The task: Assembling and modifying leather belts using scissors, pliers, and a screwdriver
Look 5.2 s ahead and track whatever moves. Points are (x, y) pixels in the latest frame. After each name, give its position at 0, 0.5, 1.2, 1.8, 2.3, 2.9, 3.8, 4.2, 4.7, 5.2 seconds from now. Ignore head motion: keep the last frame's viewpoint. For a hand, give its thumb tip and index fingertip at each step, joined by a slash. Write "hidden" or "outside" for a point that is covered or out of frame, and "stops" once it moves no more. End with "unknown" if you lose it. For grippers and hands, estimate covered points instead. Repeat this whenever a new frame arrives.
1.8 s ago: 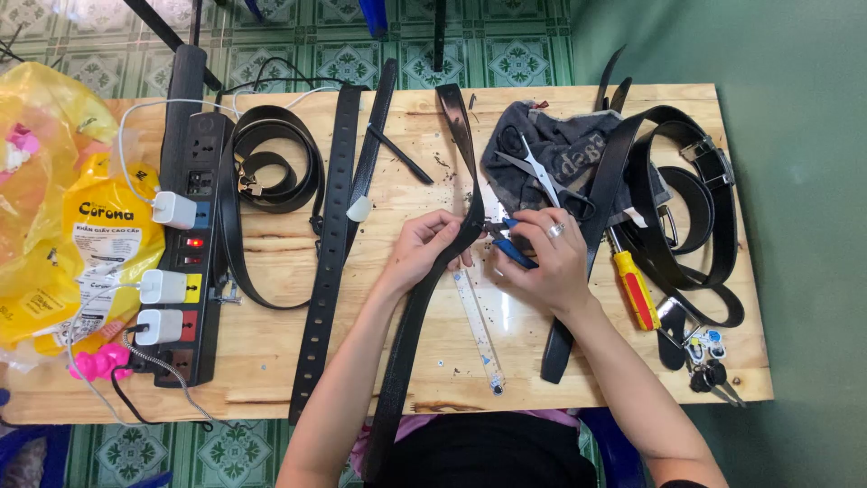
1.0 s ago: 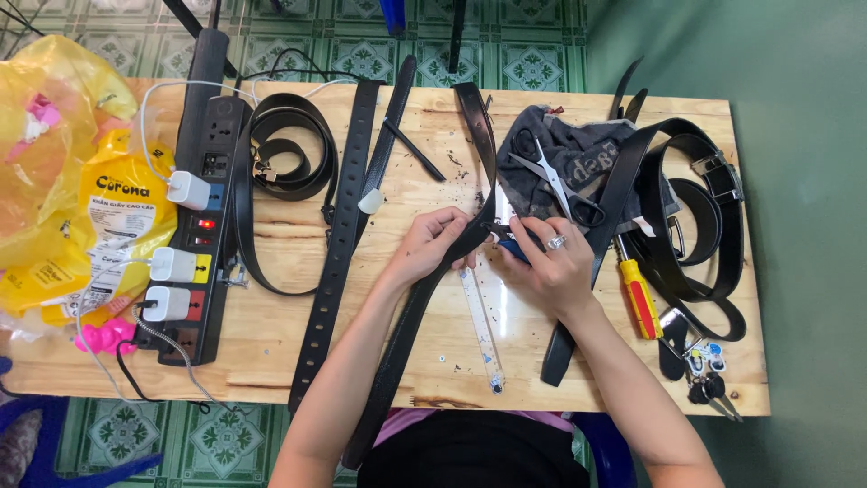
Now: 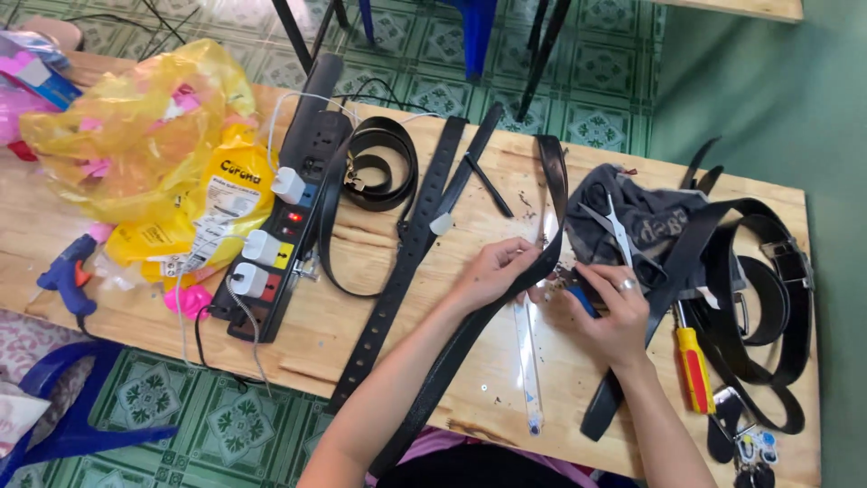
blue-handled cutting pliers: (577, 287) (585, 285) (577, 290) (575, 308) (548, 312) (558, 314) stops
black-handled scissors: (616, 228) (616, 228) (616, 228) (616, 228) (616, 228) (618, 236) (594, 256) (589, 260) (589, 258) (615, 254)
left hand: (536, 252)/(543, 260) (538, 257)/(545, 259) (533, 255)/(533, 259) (510, 237)/(516, 237) (514, 236)/(521, 239) (516, 236)/(523, 239) (524, 239)/(530, 246) stops
right hand: (563, 287)/(579, 266) (570, 282)/(586, 262) (560, 288)/(576, 265) (570, 310)/(579, 290) (576, 293)/(581, 282) (626, 263)/(641, 258) (610, 269)/(615, 271) (610, 276)/(611, 278) (609, 276)/(611, 277) (625, 269)/(628, 270)

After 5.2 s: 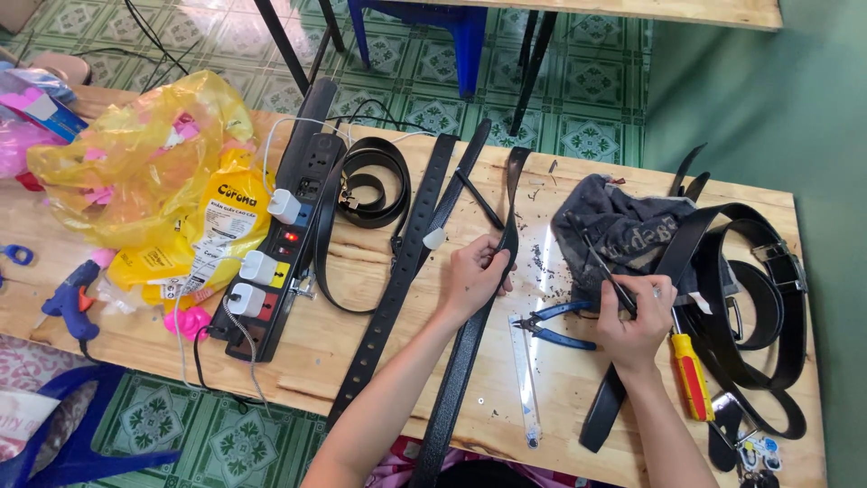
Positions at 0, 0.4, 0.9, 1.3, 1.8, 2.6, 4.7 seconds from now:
plain black leather belt strap: (474, 323) (474, 323) (472, 322) (473, 324) (519, 316) (503, 340) (503, 340)
black-handled scissors: (600, 263) (599, 262) (613, 263) (602, 248) (603, 262) (608, 282) (608, 282)
left hand: (509, 253)/(514, 260) (508, 254)/(513, 262) (506, 255)/(511, 262) (502, 259)/(500, 231) (518, 402)/(536, 344) (395, 152)/(395, 142) unknown
right hand: (610, 278)/(613, 278) (610, 276)/(614, 280) (615, 272)/(620, 274) (619, 271)/(624, 254) (619, 283)/(646, 241) (761, 159)/(775, 145) outside

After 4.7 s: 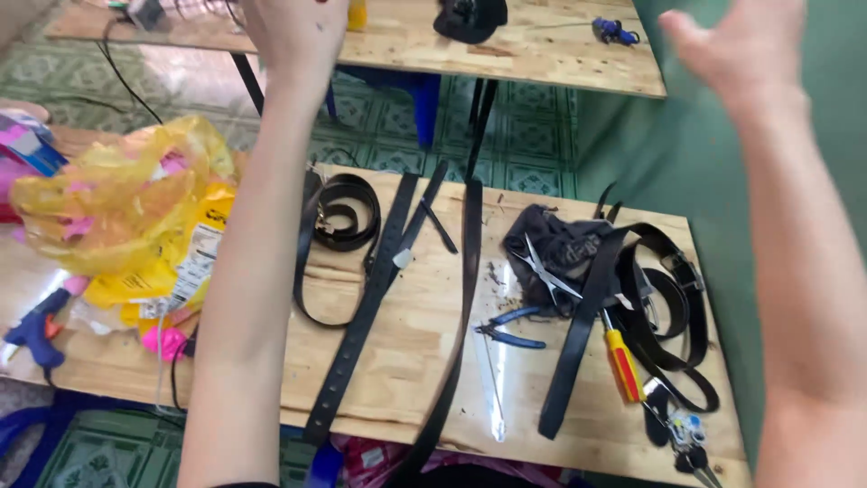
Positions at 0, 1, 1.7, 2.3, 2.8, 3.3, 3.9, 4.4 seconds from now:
plain black leather belt strap: (465, 325) (446, 314) (450, 310) (456, 304) (443, 310) (437, 315) stops
black-handled scissors: (545, 275) (536, 253) (527, 256) (542, 249) (528, 256) (511, 263) (505, 264) (508, 278)
right hand: (660, 19)/outside (546, 278)/(545, 261) (542, 279)/(536, 262) (543, 284)/(545, 261) (531, 287)/(530, 264) (523, 291)/(517, 273) (520, 288)/(511, 272) (517, 304)/(509, 288)

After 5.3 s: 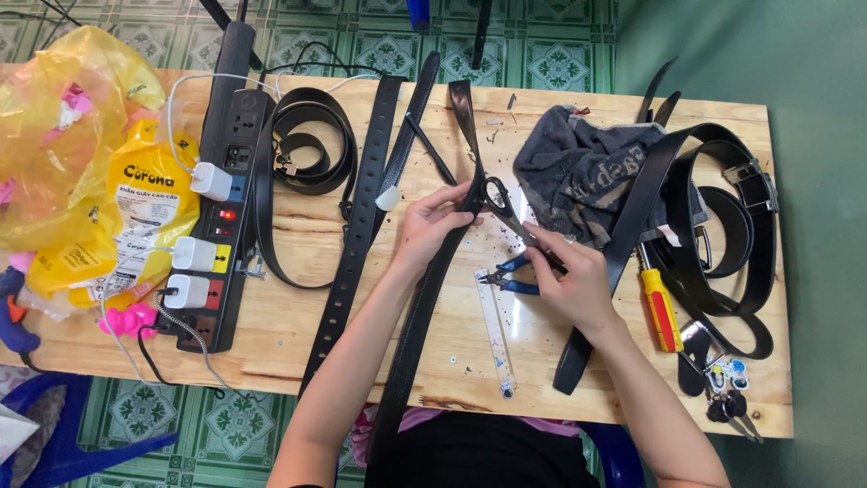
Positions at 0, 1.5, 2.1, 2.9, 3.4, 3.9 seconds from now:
black-handled scissors: (516, 225) (497, 223) (486, 220) (490, 213) (479, 210) (501, 199)
left hand: (476, 217)/(471, 180) (469, 222)/(466, 185) (452, 208)/(451, 182) (452, 200)/(453, 182) stops
right hand: (528, 247)/(524, 224) (539, 225)/(531, 218) (520, 234)/(522, 209) (520, 196)/(524, 182) (531, 232)/(528, 175) (562, 178)/(558, 169)

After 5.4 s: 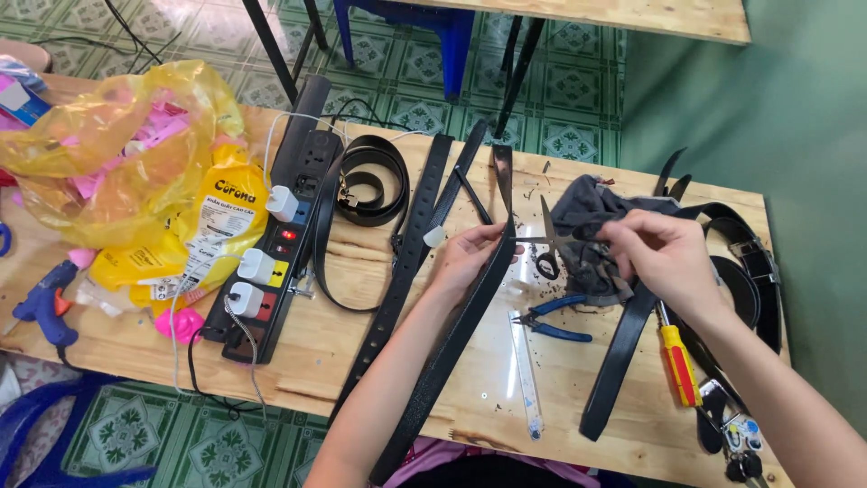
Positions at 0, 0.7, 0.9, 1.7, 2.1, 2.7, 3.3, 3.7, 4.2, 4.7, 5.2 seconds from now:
black-handled scissors: (553, 240) (556, 239) (549, 236) (551, 228) (553, 241) (545, 229) (556, 247) (634, 250) (624, 242) stops
right hand: (606, 229)/(607, 242) (617, 230)/(603, 215) (598, 245)/(584, 225) (611, 216)/(608, 212) (586, 233)/(590, 229) (594, 215)/(600, 215) (614, 230)/(609, 251) (708, 238)/(691, 265) (666, 267)/(679, 259) (553, 335)/(561, 316) (557, 315)/(561, 285)

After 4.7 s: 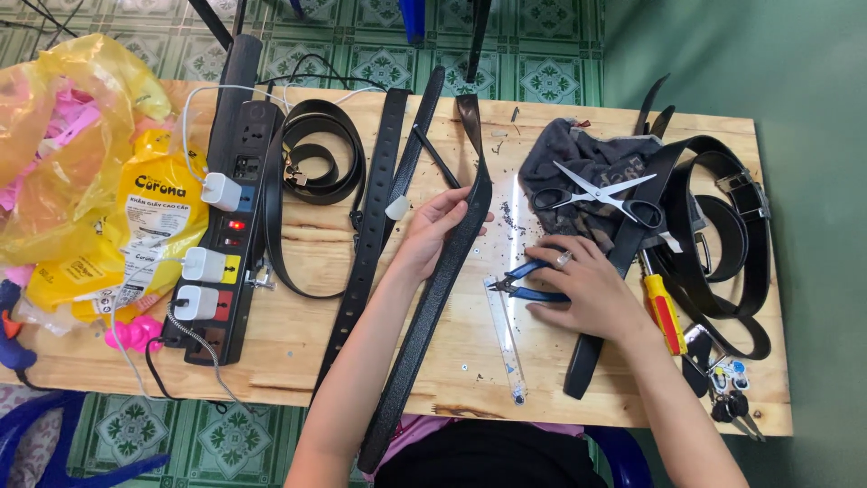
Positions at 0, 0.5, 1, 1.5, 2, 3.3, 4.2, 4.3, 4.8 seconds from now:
plain black leather belt strap: (442, 278) (440, 277) (437, 276) (440, 284) (441, 282) (444, 293) (444, 295) (444, 295) (476, 280)
blue-handled cutting pliers: (526, 282) (532, 269) (534, 262) (534, 262) (534, 262) (534, 262) hidden hidden hidden
yellow and red screwdriver: (661, 304) (661, 304) (664, 293) (654, 329) (565, 284) (551, 246) (500, 229) (502, 228) (525, 242)
left hand: (467, 203)/(475, 188) (472, 210)/(475, 188) (469, 216)/(464, 183) (484, 232)/(489, 215) (487, 234)/(493, 213) (486, 231)/(494, 205) (484, 228)/(493, 203) (486, 229)/(492, 203) (499, 244)/(468, 199)
right hand: (528, 302)/(535, 281) (529, 282)/(533, 248) (656, 311)/(672, 299) (671, 357)/(652, 321) (568, 301)/(564, 272) (558, 269)/(540, 247) (501, 246)/(493, 215) (503, 245)/(496, 213) (519, 252)/(522, 232)

